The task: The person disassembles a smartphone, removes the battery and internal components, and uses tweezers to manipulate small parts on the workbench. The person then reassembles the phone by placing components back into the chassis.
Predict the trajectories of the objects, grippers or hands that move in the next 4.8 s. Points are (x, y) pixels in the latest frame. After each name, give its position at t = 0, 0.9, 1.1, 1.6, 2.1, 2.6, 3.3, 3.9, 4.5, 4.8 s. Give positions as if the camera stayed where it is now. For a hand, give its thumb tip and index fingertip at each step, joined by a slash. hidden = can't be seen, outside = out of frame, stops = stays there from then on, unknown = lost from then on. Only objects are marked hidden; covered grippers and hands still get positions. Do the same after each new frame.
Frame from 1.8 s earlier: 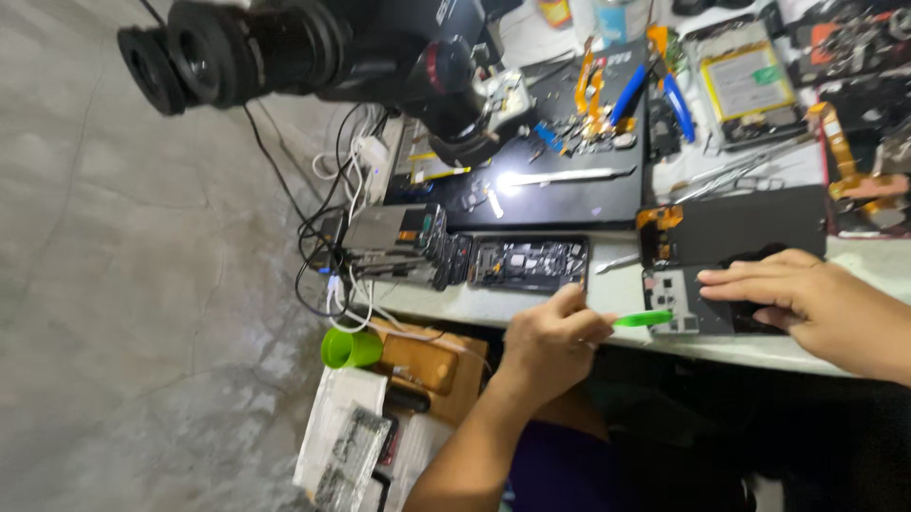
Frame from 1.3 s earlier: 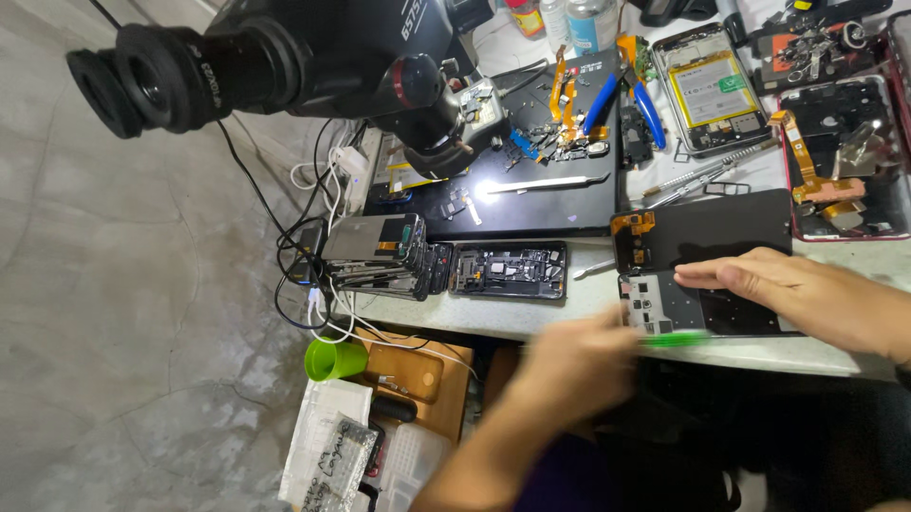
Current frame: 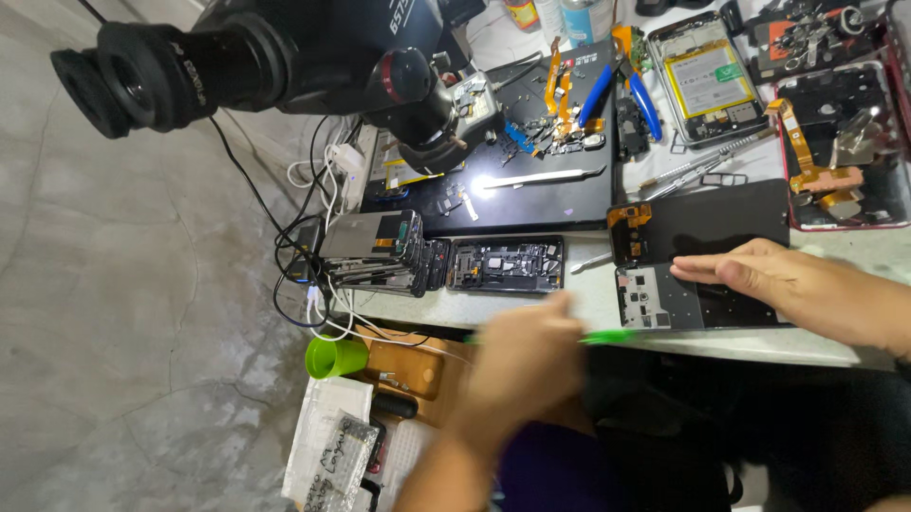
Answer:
green toothbrush: (569, 338) (569, 320) (566, 320) (606, 275) (752, 262) (752, 279) (592, 310) (628, 337) (571, 339) (561, 286)
phone chassis with orange flex cables: (703, 299) (696, 293) (698, 293) (702, 287) (737, 290) (748, 294) (701, 292) (692, 296) (707, 296) (700, 290)
left hand: (568, 352)/(566, 354) (577, 316)/(576, 320) (568, 339)/(574, 341) (597, 289)/(615, 271) (708, 298)/(735, 287) (715, 330)/(725, 312) (569, 320)/(580, 315) (607, 357)/(633, 345) (563, 349)/(562, 350) (566, 291)/(570, 291)
right hand: (717, 270)/(686, 272) (696, 339)/(671, 297) (694, 345)/(670, 295) (614, 379)/(645, 301) (614, 390)/(653, 299) (614, 390)/(646, 305) (710, 292)/(703, 256) (709, 301)/(709, 262) (715, 332)/(730, 298) (707, 342)/(716, 332)

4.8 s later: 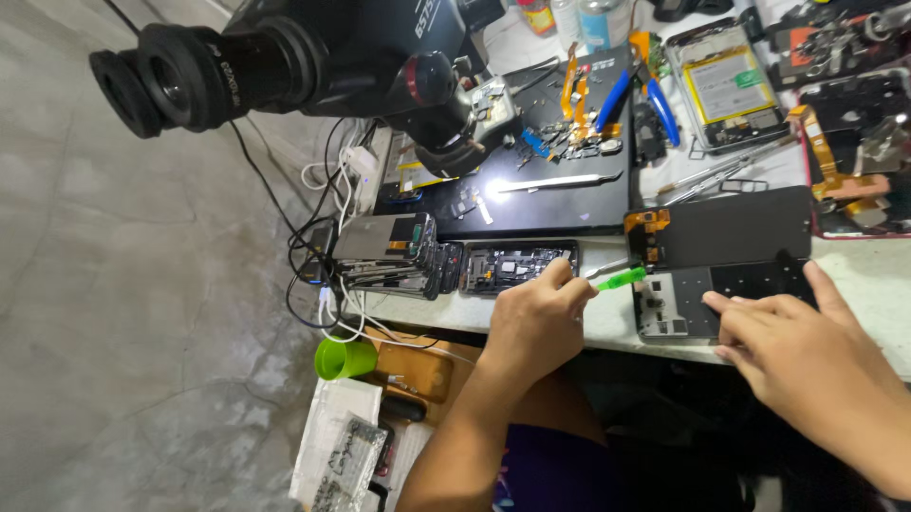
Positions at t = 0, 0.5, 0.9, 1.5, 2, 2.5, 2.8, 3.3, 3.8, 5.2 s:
green toothbrush: (588, 289) (603, 361) (568, 197) (592, 190) (565, 197) stops
black phone display panel: (720, 229) (720, 229) (720, 229) (720, 229) (735, 227) (749, 283) (724, 293) (730, 296) (740, 295) (746, 295)
phone chassis with orange flex cables: (722, 299) (721, 299) (731, 298) (741, 294) (733, 294) (743, 322) hidden hidden hidden (747, 304)
left hand: (588, 295)/(592, 295) (583, 346)/(596, 337) (565, 204)/(581, 193) (589, 205)/(603, 186) (665, 233)/(653, 204) (672, 307)/(674, 295) (652, 334)/(663, 315) (661, 335)/(669, 320) (670, 336)/(666, 257) (653, 299)/(647, 271)
right hand: (727, 352)/(737, 342) (722, 351)/(718, 304) (739, 350)/(728, 331) (739, 359)/(721, 328) (744, 364)/(722, 331) (753, 385)/(732, 350) (753, 365)/(760, 351) (793, 348)/(788, 248) (798, 348)/(791, 250) (802, 336)/(804, 306)

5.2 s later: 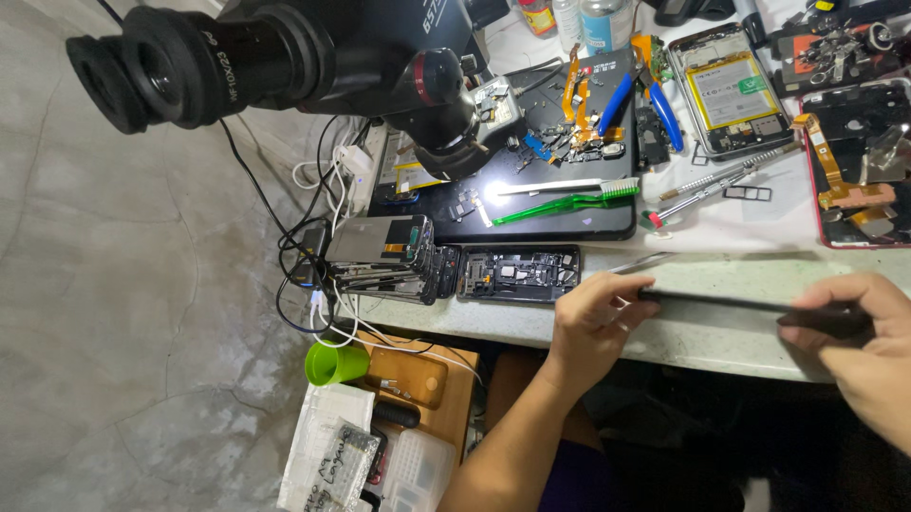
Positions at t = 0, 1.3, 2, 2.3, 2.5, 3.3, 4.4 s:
left hand: (655, 307)/(649, 278) (663, 348)/(662, 341) (663, 342)/(667, 330) (665, 338)/(665, 331) (662, 334)/(664, 331) (650, 350)/(665, 330) (662, 335)/(679, 319)
right hand: (799, 342)/(801, 313) (753, 358)/(760, 328) (696, 354)/(703, 323) (692, 350)/(698, 305) (694, 348)/(703, 308) (694, 345)/(701, 311) (797, 339)/(801, 292)

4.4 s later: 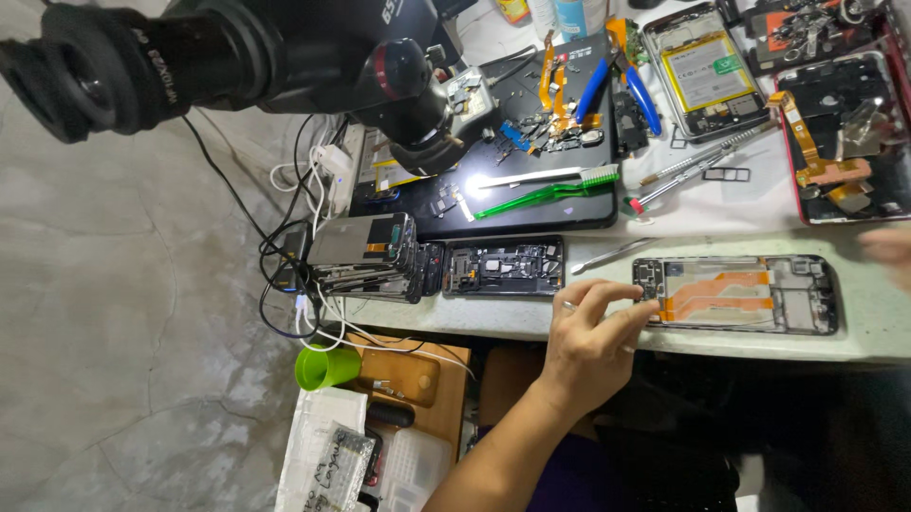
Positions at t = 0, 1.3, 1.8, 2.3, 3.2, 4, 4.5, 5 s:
phone chassis with orange flex cables: (736, 294) (724, 291) (727, 289) (729, 286) (728, 297) (617, 308) stops
left hand: (639, 323)/(654, 306) (667, 339)/(687, 328) (707, 347)/(727, 331) (742, 351)/(771, 328) (694, 289)/(720, 270) (495, 328)/(487, 325) (658, 416)/(669, 400) (458, 281)/(451, 266)
right hand: (771, 319)/(773, 272) (784, 336)/(781, 312) (787, 333)/(785, 312) (787, 332)/(784, 312) (772, 315)/(762, 266) unknown

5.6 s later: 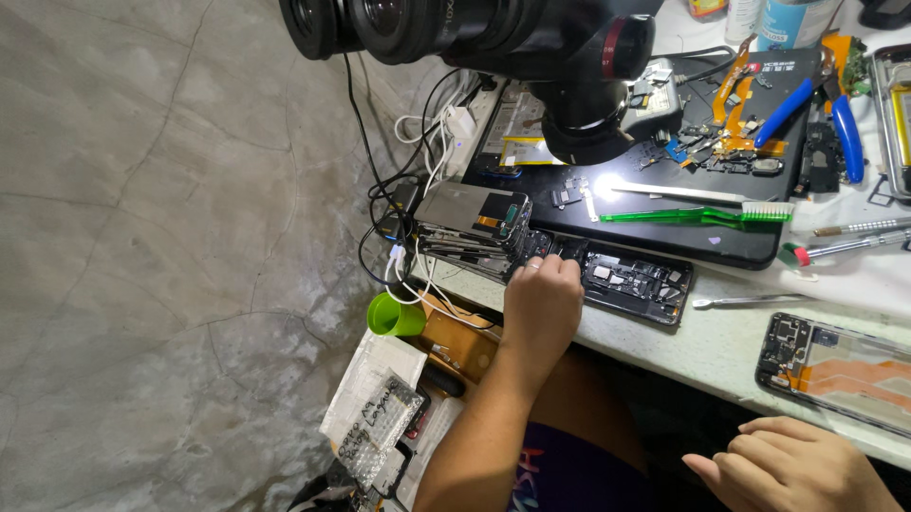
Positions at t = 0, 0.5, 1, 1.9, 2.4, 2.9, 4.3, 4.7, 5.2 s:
small black circuit board: (572, 255) (603, 257) (607, 257) (542, 248) (539, 253) (569, 262) (572, 271) stops
left hand: (576, 277)/(569, 281) (579, 259)/(582, 255) (586, 269)/(586, 260) (526, 260)/(523, 251) (529, 261)/(524, 252) (568, 280)/(568, 271) (606, 324)/(611, 316) (707, 348)/(729, 338) (818, 192)/(819, 190)
right hand: (700, 467)/(740, 471) (696, 462)/(730, 462) (698, 437)/(721, 432) (764, 399)/(748, 382) (764, 397)/(741, 379) (723, 435)/(696, 415) (661, 482)/(657, 470) (663, 485)/(655, 472) (763, 403)/(764, 372)

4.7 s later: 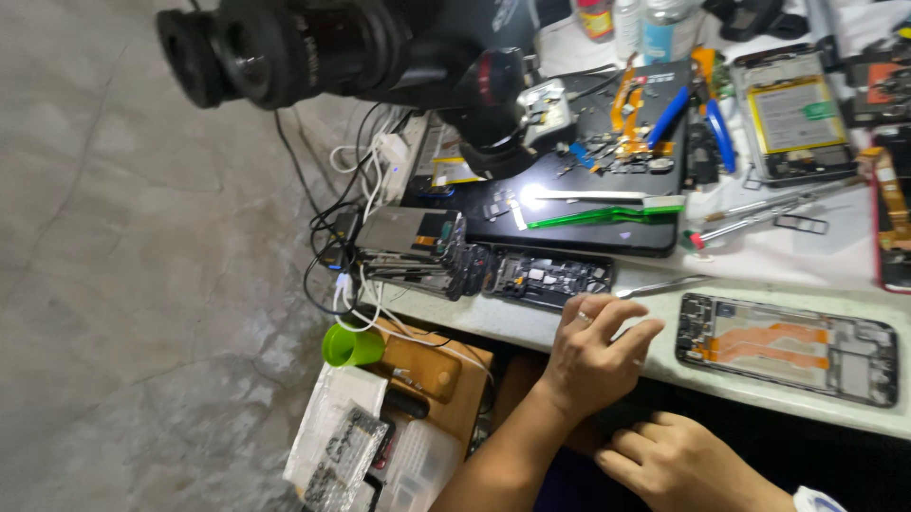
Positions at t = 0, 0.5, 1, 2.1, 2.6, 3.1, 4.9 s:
black plastic cover piece: (702, 158) (712, 155) (722, 152) (812, 258) (808, 230) (819, 228) (716, 163)
left hand: (641, 331)/(656, 319) (716, 174)/(718, 172) (697, 155)/(703, 156) (760, 258)/(776, 229) (780, 317)/(803, 287) (689, 345)/(707, 329) (537, 277)/(552, 262)
right hand: (625, 469)/(617, 457) (697, 375)/(693, 347) (718, 382)/(699, 347) (841, 268)/(797, 256) (830, 261)/(787, 257) (829, 254)/(820, 246) (791, 373)/(795, 372)

